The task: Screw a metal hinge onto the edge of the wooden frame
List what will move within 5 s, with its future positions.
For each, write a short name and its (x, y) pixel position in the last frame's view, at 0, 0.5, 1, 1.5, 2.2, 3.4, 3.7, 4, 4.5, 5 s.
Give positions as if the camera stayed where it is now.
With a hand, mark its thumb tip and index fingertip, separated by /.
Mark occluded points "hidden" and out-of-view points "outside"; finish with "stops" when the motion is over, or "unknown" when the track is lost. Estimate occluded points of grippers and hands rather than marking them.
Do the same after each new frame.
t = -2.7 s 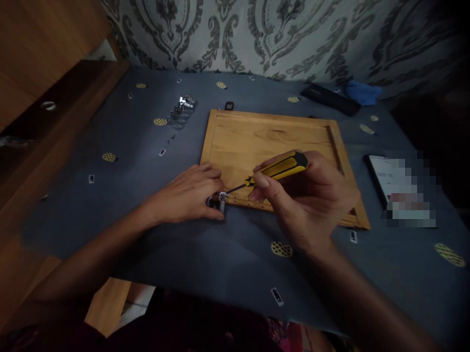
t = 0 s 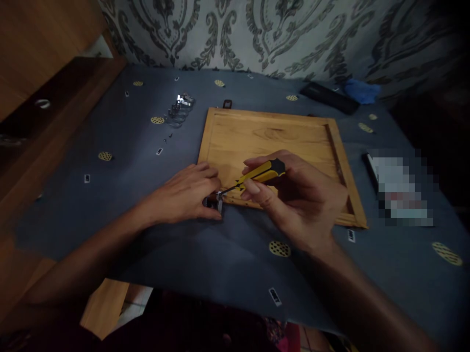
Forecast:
yellow and black screwdriver: (255, 178) (257, 180) (265, 177) (259, 177) (252, 188) (264, 174) (262, 175) (258, 178) stops
right hand: (238, 184)/(242, 171) (231, 189)/(254, 182) (240, 185)/(264, 185) (232, 189)/(257, 186) (235, 201)/(237, 188) (236, 186)/(264, 183) (236, 186)/(259, 182) (236, 190)/(246, 176) (236, 191)/(241, 179) (234, 187)/(249, 178)

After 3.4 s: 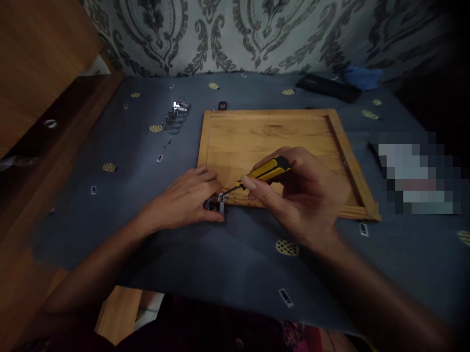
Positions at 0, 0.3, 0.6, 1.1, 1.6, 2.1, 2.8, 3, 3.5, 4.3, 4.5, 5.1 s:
yellow and black screwdriver: (258, 175) (257, 175) (254, 179) (253, 181) (255, 182) (234, 171) (227, 163) (232, 164) (234, 165) (244, 166) (243, 166) (245, 170)
right hand: (232, 189)/(260, 183) (233, 189)/(255, 182) (232, 192)/(241, 178) (233, 193)/(237, 181) (230, 190)/(244, 180) (219, 185)/(225, 178) (213, 177)/(227, 173) (217, 180)/(235, 172) (213, 176)/(242, 171) (222, 183)/(247, 170) (221, 183)/(246, 171) (217, 182)/(252, 173)

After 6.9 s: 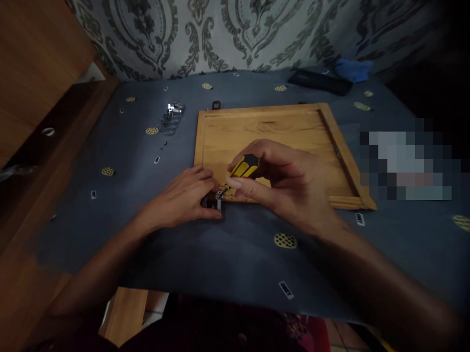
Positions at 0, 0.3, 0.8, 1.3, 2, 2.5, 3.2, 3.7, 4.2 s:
yellow and black screwdriver: (241, 173) (251, 165) (247, 168) (240, 171) (251, 164) (244, 167) (241, 170) (243, 173) (246, 170)
right hand: (219, 186)/(239, 181) (225, 177)/(253, 173) (221, 180)/(251, 178) (225, 187)/(232, 178) (229, 177)/(251, 171) (224, 178)/(244, 171) (223, 186)/(238, 183) (220, 186)/(247, 182) (221, 180)/(249, 184)

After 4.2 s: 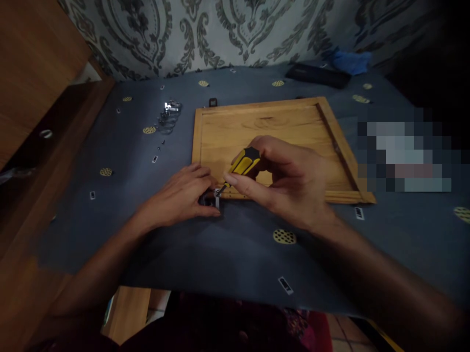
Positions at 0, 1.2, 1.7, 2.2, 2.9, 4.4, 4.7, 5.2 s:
yellow and black screwdriver: (240, 167) (234, 175) (236, 176) (238, 175) (241, 166) (236, 170) (249, 160) (241, 167)
right hand: (215, 178)/(243, 181) (217, 186)/(224, 181) (227, 187)/(223, 189) (215, 190)/(235, 183) (217, 178)/(244, 176) (214, 186)/(238, 184) (222, 176)/(249, 179) (216, 182)/(237, 183)

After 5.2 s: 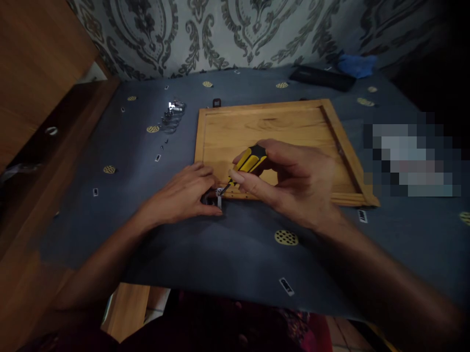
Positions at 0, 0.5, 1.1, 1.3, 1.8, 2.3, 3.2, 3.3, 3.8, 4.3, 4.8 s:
yellow and black screwdriver: (245, 165) (243, 170) (247, 165) (245, 166) (242, 172) (243, 178) (242, 172) stops
right hand: (221, 179)/(241, 181) (217, 183)/(246, 183) (222, 174)/(252, 177) (221, 177)/(250, 181) (218, 186)/(241, 183) (224, 188)/(233, 185) (215, 184)/(240, 180) (216, 181)/(234, 168) (222, 188)/(238, 185) (217, 183)/(240, 184) (218, 183)/(240, 184)

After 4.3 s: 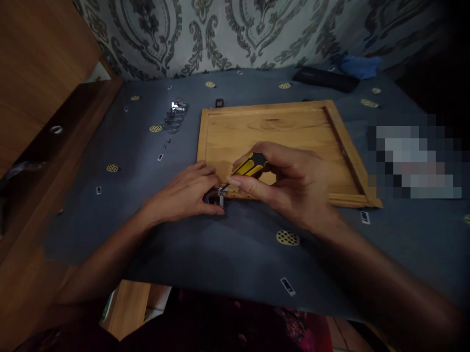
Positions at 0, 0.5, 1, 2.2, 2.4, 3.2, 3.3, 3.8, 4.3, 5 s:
right hand: (220, 182)/(243, 184) (220, 182)/(243, 183) (227, 173)/(245, 172) (224, 184)/(237, 177) (222, 184)/(241, 178) (224, 178)/(255, 178) (222, 181)/(253, 178) (222, 182)/(250, 180) (219, 184)/(235, 176) (222, 176)/(244, 174)

